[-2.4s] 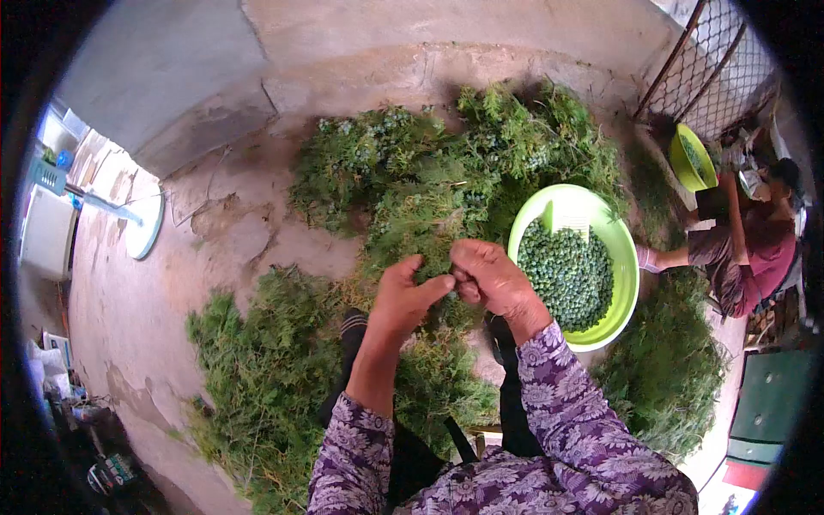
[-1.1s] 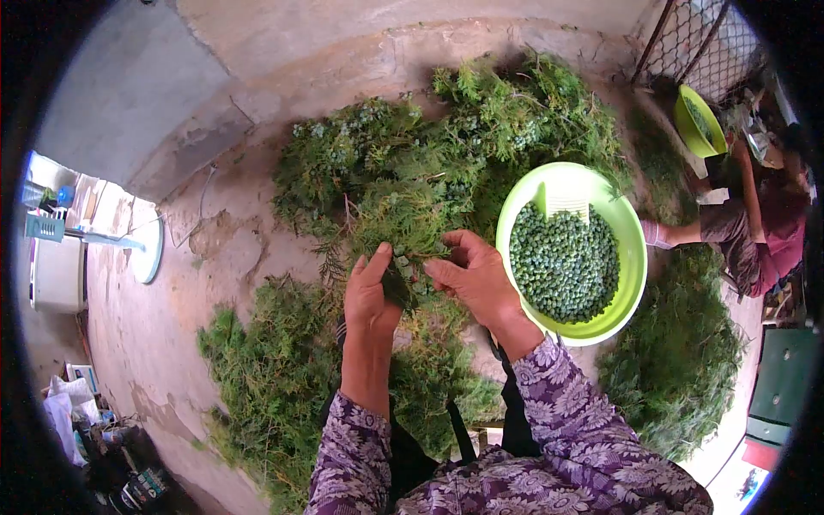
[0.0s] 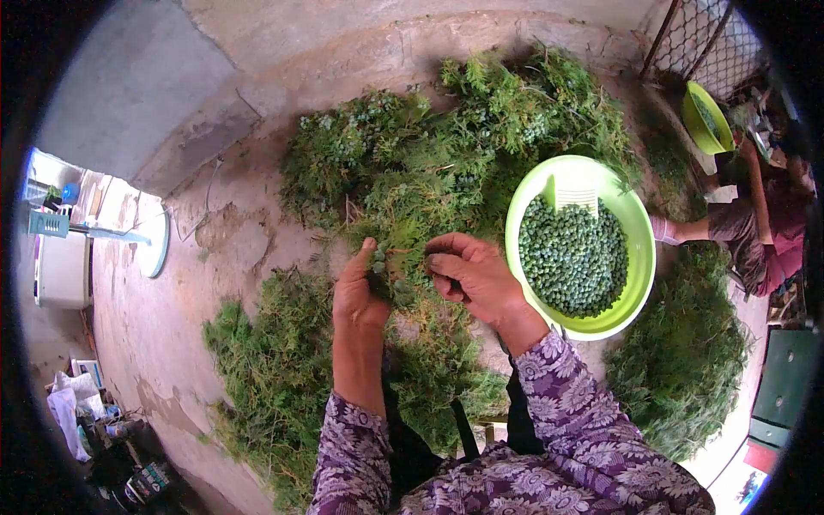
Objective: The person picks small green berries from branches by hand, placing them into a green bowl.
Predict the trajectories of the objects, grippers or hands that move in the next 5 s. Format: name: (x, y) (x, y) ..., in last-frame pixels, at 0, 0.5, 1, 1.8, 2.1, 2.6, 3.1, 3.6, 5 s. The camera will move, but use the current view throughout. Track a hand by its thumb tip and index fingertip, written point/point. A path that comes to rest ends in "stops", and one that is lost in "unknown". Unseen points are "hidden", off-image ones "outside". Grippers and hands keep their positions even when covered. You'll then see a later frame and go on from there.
leafy cypress branch: (397, 245) (402, 248) (364, 249) (397, 238) (394, 241) (373, 247) (404, 240) (402, 243) (389, 253)
handful of green berries: hidden hidden (437, 281) (442, 260) (438, 260) (442, 257) hidden hidden hidden
left hand: (366, 242)/(384, 239) (383, 246)/(385, 245) (352, 244)/(357, 245) (400, 255)/(397, 245) (402, 258)/(398, 246) (376, 261)/(371, 248) (433, 266)/(415, 250) (422, 262)/(414, 250) (403, 266)/(405, 255)
right hand: (434, 261)/(427, 251) (415, 271)/(410, 253) (438, 245)/(415, 258) (420, 263)/(423, 251) (415, 269)/(421, 261) (446, 228)/(428, 234) (480, 203)/(425, 221) (483, 205)/(419, 222) (419, 251)/(412, 233)

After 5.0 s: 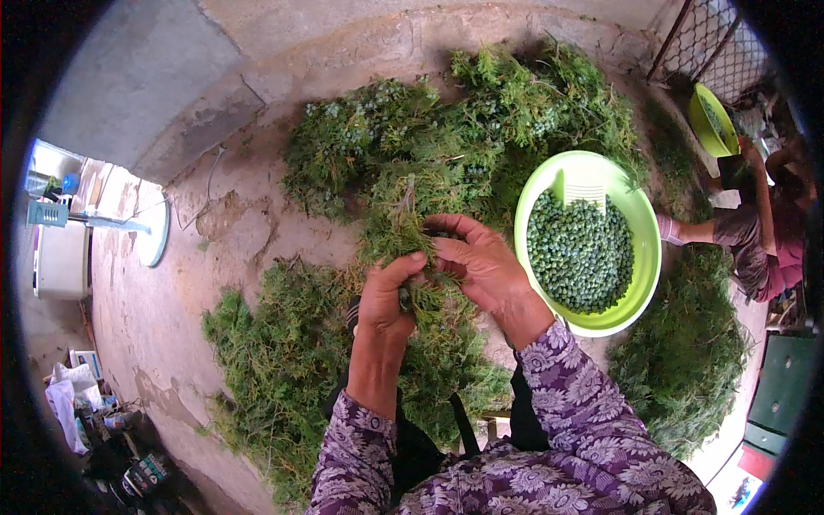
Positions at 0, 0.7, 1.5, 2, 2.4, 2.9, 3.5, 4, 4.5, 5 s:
leafy cypress branch: (404, 242) (402, 244) (397, 232) (401, 235) (374, 236) (382, 237) (386, 235) (366, 240) (370, 242) (376, 238)
left hand: (419, 257)/(420, 245) (402, 248)/(405, 250) (413, 240)/(404, 229) (426, 250)/(420, 239) (392, 248)/(385, 236) (390, 244)/(381, 234) (396, 247)/(387, 236) (350, 242)/(358, 236) (353, 239)/(361, 231) (359, 239)/(371, 223)
right hand: (436, 241)/(429, 222) (567, 185)/(566, 170) (442, 253)/(447, 243) (440, 243)/(446, 233) (478, 201)/(476, 195) (415, 251)/(422, 243) (424, 242)/(427, 230) (451, 216)/(444, 212) (407, 250)/(404, 256) (409, 246)/(401, 251)

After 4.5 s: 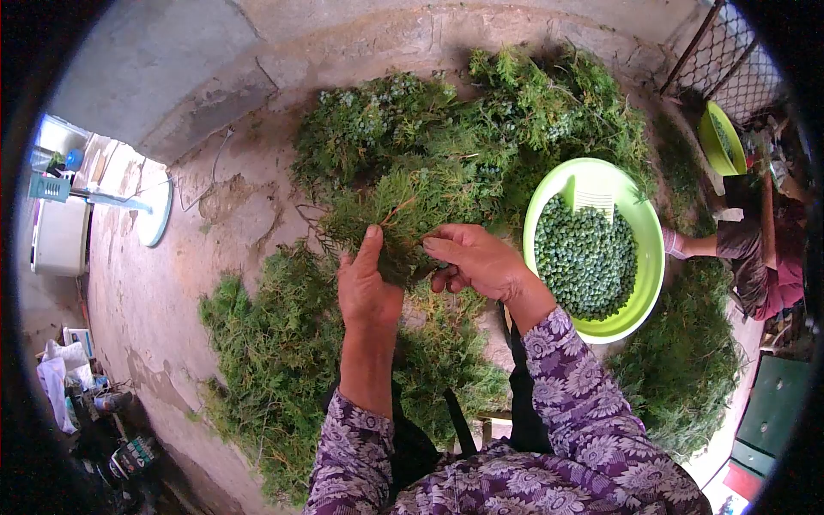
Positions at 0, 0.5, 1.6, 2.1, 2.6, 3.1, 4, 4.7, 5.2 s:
leafy cypress branch: (389, 232) (396, 228) (403, 240) (395, 238) (357, 248) (374, 245) (377, 249) (345, 253) (395, 246)
handful of green berries: hidden hidden (440, 260) (435, 253) (449, 273) (452, 263) (452, 271) (499, 235) hidden
left hand: (372, 228)/(380, 220) (380, 228)/(392, 213) (396, 225)/(422, 231) (380, 227)/(393, 231) (335, 232)/(342, 241) (349, 231)/(362, 238) (377, 232)/(387, 238) (335, 244)/(353, 255) (419, 271)/(421, 261)
right hand: (427, 243)/(422, 249) (429, 239)/(418, 243) (429, 263)/(429, 240) (421, 259)/(424, 237) (439, 255)/(436, 251) (444, 232)/(432, 227) (434, 250)/(429, 238) (490, 214)/(484, 207) (530, 190)/(530, 170)

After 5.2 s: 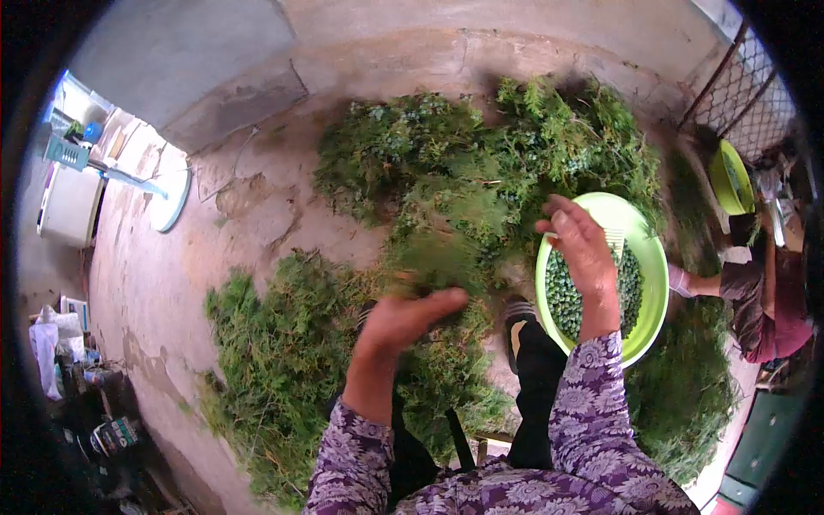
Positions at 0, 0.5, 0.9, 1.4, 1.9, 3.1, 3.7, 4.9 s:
leafy cypress branch: (431, 261) (473, 280) (482, 244) (301, 287) hidden hidden hidden hidden
thin cypress branch with woody stem: hidden hidden hidden hidden hidden (388, 288) (439, 302) (495, 293)
left hand: (453, 287)/(454, 279) (478, 309)/(475, 289) (459, 301)/(448, 293) (460, 301)/(443, 296) (453, 324)/(438, 320) (366, 248)/(371, 242) (409, 242)/(417, 242) (490, 280)/(485, 291)
right hand: (557, 221)/(556, 203) (499, 268)/(490, 247) (522, 211)/(520, 205) (354, 322)/(341, 292) (413, 259)/(423, 235) (405, 299)/(411, 262) (443, 336)/(437, 305) (522, 265)/(519, 241)

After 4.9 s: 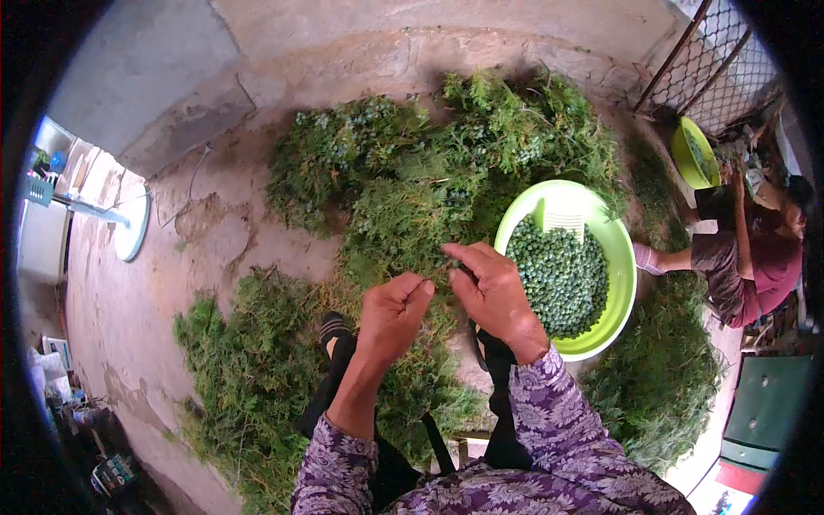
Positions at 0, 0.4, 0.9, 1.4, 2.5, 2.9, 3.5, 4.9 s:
thin cypress branch with woody stem: (435, 299) (430, 308) (422, 308) (423, 301) (405, 319) (414, 319) (424, 303) (450, 436)
left hand: (428, 286)/(425, 297) (407, 284)/(418, 298) (405, 283)/(414, 297) (405, 287)/(412, 299) (389, 272)/(398, 285) (404, 277)/(404, 296) (395, 280)/(402, 293) (442, 414)/(447, 410)
right hand: (461, 267)/(455, 242) (462, 276)/(451, 260) (438, 285)/(427, 272) (456, 262)/(454, 256) (411, 300)/(408, 283) (419, 292)/(422, 278) (467, 256)/(472, 246) (461, 425)/(445, 399)

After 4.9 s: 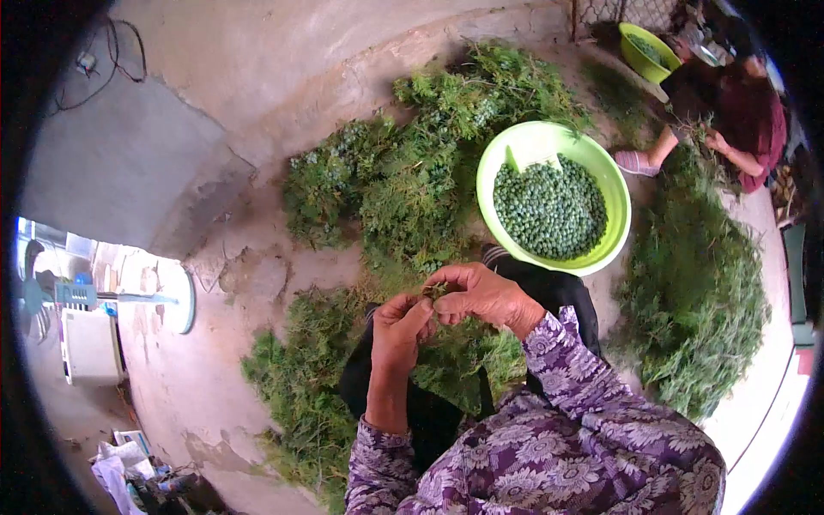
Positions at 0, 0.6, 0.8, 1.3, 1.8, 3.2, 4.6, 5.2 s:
thin cypress branch with woody stem: (440, 322) (519, 412) (524, 417) (540, 436) (552, 438) (527, 427) (504, 320) (495, 351)
left hand: (428, 303)/(433, 301) (522, 394)/(519, 389) (534, 395)/(529, 394) (540, 412)/(534, 416) (523, 423)/(516, 439) (442, 417)/(437, 441) (424, 382)/(397, 361) (469, 374)/(467, 367)
right hand: (439, 303)/(426, 291) (525, 388)/(508, 369) (533, 390)/(517, 370) (554, 403)/(533, 388) (564, 381)/(541, 377) (603, 254)/(607, 240) (487, 373)/(490, 356) (478, 413)/(485, 392)

